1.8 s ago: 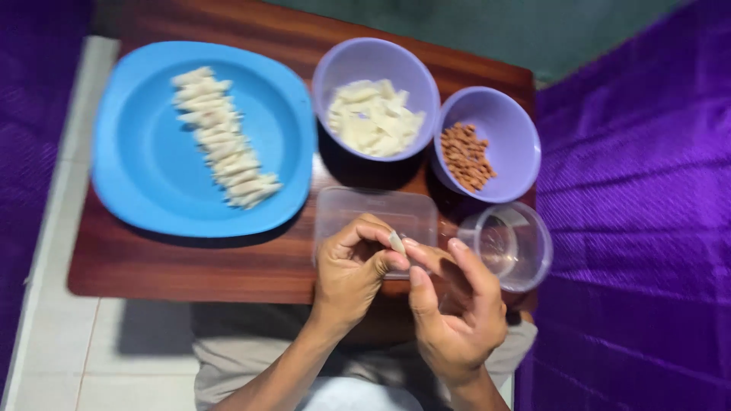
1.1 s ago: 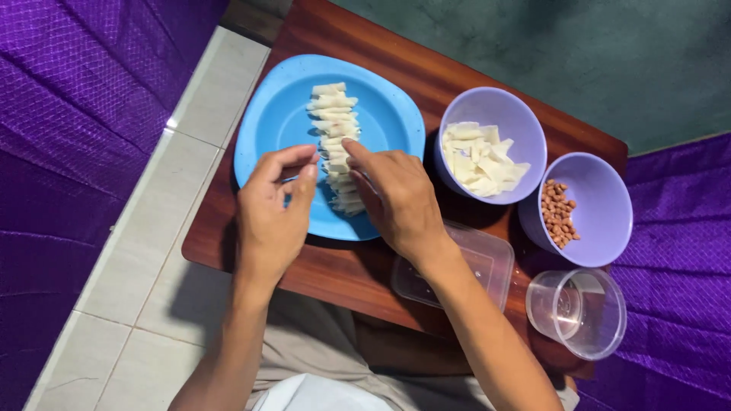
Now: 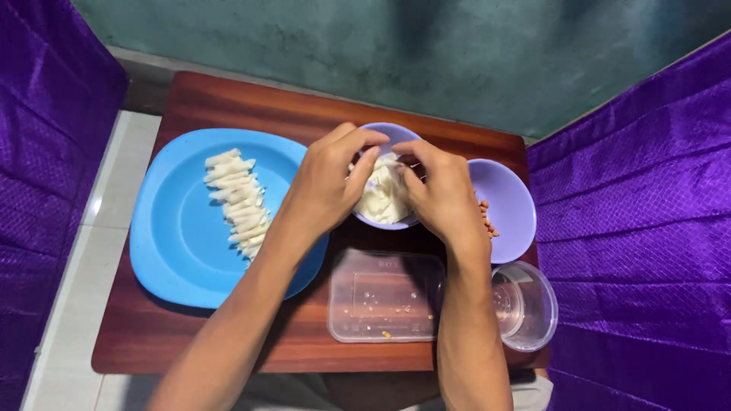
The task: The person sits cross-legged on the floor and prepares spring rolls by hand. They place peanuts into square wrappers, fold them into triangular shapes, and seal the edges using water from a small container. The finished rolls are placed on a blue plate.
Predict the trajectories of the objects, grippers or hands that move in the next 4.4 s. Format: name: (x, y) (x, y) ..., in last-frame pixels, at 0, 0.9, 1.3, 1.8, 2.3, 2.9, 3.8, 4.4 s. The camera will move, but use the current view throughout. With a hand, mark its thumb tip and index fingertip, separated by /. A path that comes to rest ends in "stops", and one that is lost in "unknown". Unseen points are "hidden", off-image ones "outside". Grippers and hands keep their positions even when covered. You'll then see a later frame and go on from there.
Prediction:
white spring roll wrapper: hidden (386, 160) (384, 160) (382, 164) (386, 168) (371, 191) (367, 184) (371, 178)
left hand: (376, 152)/(387, 142) (376, 159)/(382, 162) (366, 167)/(360, 163) (362, 171)/(356, 163) (363, 165)/(370, 136) (357, 185)/(369, 157) (355, 175)/(362, 181) (361, 179)/(362, 186)
right hand: (404, 171)/(392, 148) (403, 165)/(401, 155) (407, 161)/(413, 141) (405, 164)/(408, 150) (406, 168)/(407, 154) (378, 180)/(382, 154) (376, 190)/(386, 145) (374, 184)/(383, 149)

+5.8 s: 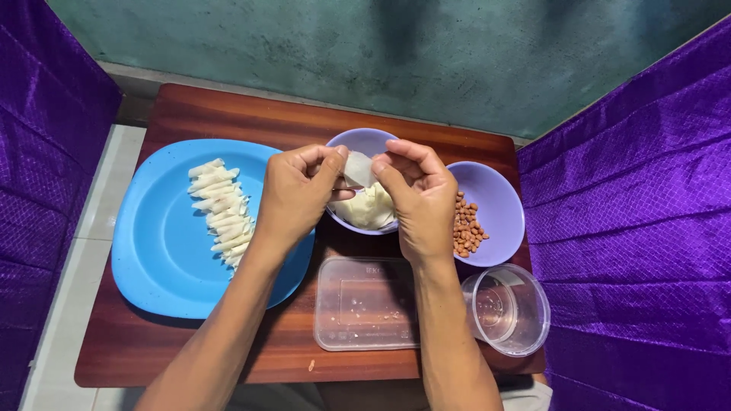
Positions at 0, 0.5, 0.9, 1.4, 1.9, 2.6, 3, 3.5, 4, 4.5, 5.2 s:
white spring roll wrapper: (360, 169) (363, 169) (365, 176) (381, 244) (385, 277) (395, 290) (381, 285) (382, 275) (390, 272) hidden hidden
purple bowl of peanuts: (477, 213) (477, 213) (477, 213) (477, 213) (477, 213) (477, 213) (477, 213) (477, 213) (477, 213) (495, 198) (502, 196)
left hand: (342, 151)/(352, 163) (350, 156)/(355, 161) (359, 164)/(358, 163) (369, 231)/(373, 237) (377, 292)/(378, 284) (384, 291)/(386, 294) (357, 281)/(357, 272) (366, 289)/(370, 280) (376, 287)/(365, 289) (438, 247)/(442, 238) (450, 247)/(460, 252)
right hand: (373, 166)/(389, 142) (370, 162)/(388, 143) (368, 172)/(385, 142) (394, 251)/(407, 220) (411, 288)/(416, 267) (394, 296)/(402, 267) (387, 282)/(390, 246) (392, 287)/(388, 258) (405, 289)/(400, 280) (463, 236)/(454, 194) (519, 209)/(501, 198)

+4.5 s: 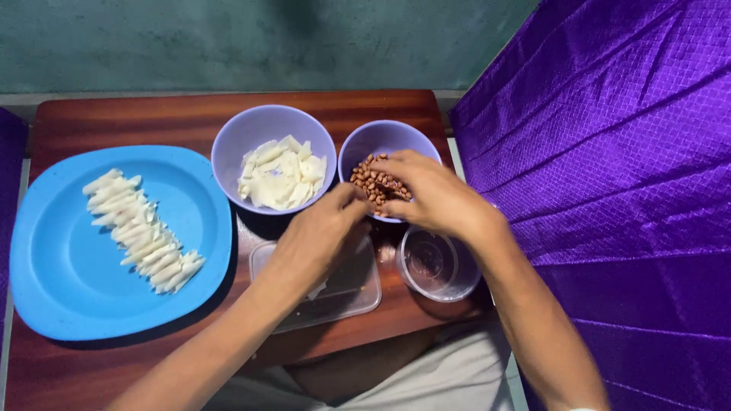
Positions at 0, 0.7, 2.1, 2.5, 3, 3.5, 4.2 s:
purple bowl of peanuts: (388, 169) (404, 165) (399, 169) (403, 173) (403, 174) (396, 173) (396, 173)
single peanut: hidden hidden hidden hidden hidden (422, 231) (318, 291)
left hand: (364, 227)/(367, 217) (376, 225)/(390, 226) (377, 239)/(398, 225) (379, 241)/(400, 227) (376, 238)/(400, 223) (377, 234)/(382, 208) (310, 305)/(309, 294)
right hand: (387, 209)/(370, 165) (443, 167)/(422, 158) (409, 169)/(396, 144) (413, 199)/(408, 189) (410, 192)/(403, 180) (426, 240)/(426, 222) (326, 300)/(318, 288)

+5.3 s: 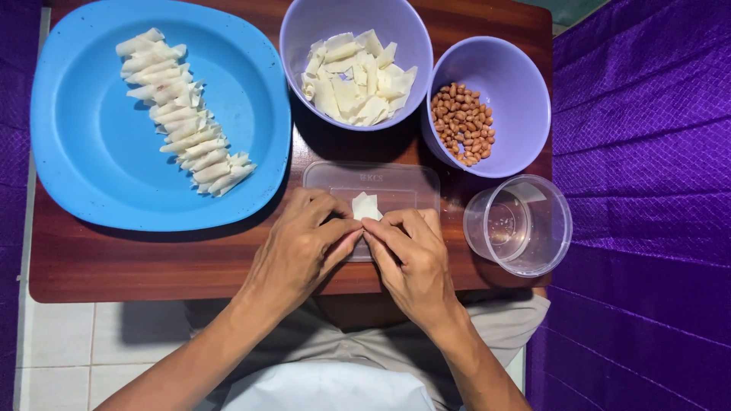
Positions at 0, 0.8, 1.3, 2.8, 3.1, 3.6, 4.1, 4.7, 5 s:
white spring roll wrapper: (365, 210) (364, 209) (364, 208) (366, 204) (363, 205) (355, 206) (385, 233) (409, 235) (440, 241)
left hand: (355, 234)/(358, 229) (356, 231)/(356, 222) (355, 229)/(353, 224) (356, 221)/(358, 214) (355, 217)/(354, 214) (347, 211)/(353, 200) (383, 240)/(395, 219) (410, 239)/(407, 237) (438, 239)/(436, 235)
right hand: (367, 232)/(359, 221) (366, 234)/(360, 227) (363, 226)/(361, 220) (364, 223)/(363, 215) (364, 219)/(362, 217) (359, 210)/(362, 209) (389, 229)/(378, 249) (442, 287)/(441, 257) (529, 242)/(499, 236)

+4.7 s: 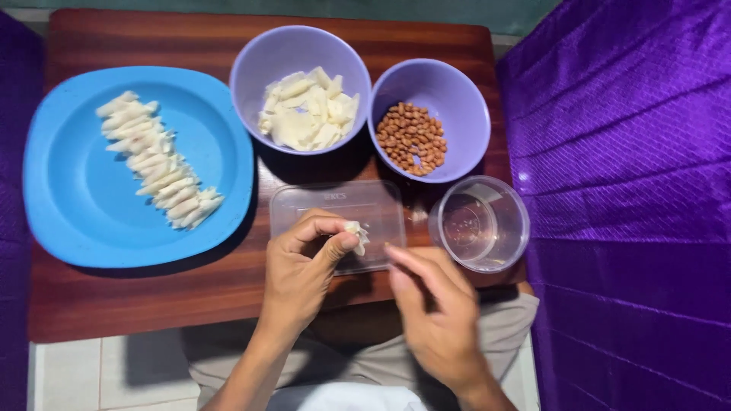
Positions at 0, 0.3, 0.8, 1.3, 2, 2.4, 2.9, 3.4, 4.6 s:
white spring roll wrapper: (356, 235) (392, 237) (413, 242) (410, 245) (403, 238) (401, 234) (401, 234) (396, 241) (340, 258)
left hand: (357, 239)/(356, 238) (389, 236)/(389, 233) (404, 239)/(409, 240) (404, 243)/(409, 243) (398, 236)/(406, 235) (397, 235)/(404, 230) (397, 235)/(405, 232) (394, 241)/(397, 240) (348, 269)/(344, 255)
right hand: (392, 279)/(386, 250) (474, 225)/(451, 224) (447, 264)/(433, 240) (436, 277)/(422, 247) (427, 269)/(414, 241) (426, 265)/(409, 241) (422, 262)/(412, 236) (415, 269)/(404, 242) (348, 283)/(353, 255)

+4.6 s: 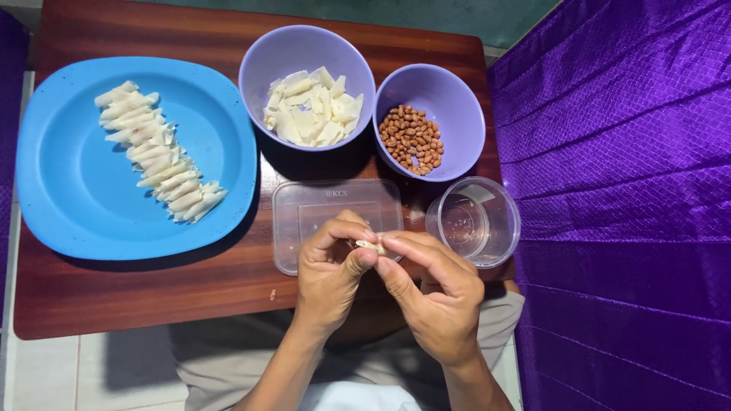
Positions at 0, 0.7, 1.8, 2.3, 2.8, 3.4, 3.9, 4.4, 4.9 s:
white spring roll wrapper: (370, 245) (186, 272) hidden hidden hidden hidden hidden hidden hidden
white spring roll wrapper: hidden hidden hidden hidden (285, 113) (321, 131) (292, 110) hidden hidden
left hand: (378, 256)/(372, 244) (195, 289)/(191, 271) (177, 180)/(173, 167) (267, 107)/(275, 113) (272, 108)/(282, 104) (295, 130)/(310, 102) (284, 114)/(296, 87) (267, 110)/(277, 86) (275, 130)/(278, 100)
right hand: (376, 270)/(384, 243) (219, 282)/(190, 266) (284, 127)/(263, 101) (337, 140)/(312, 103) (340, 140)/(319, 104) (342, 147)/(369, 111) (344, 135)/(362, 108) (314, 216)/(302, 196) (335, 128)/(324, 101)

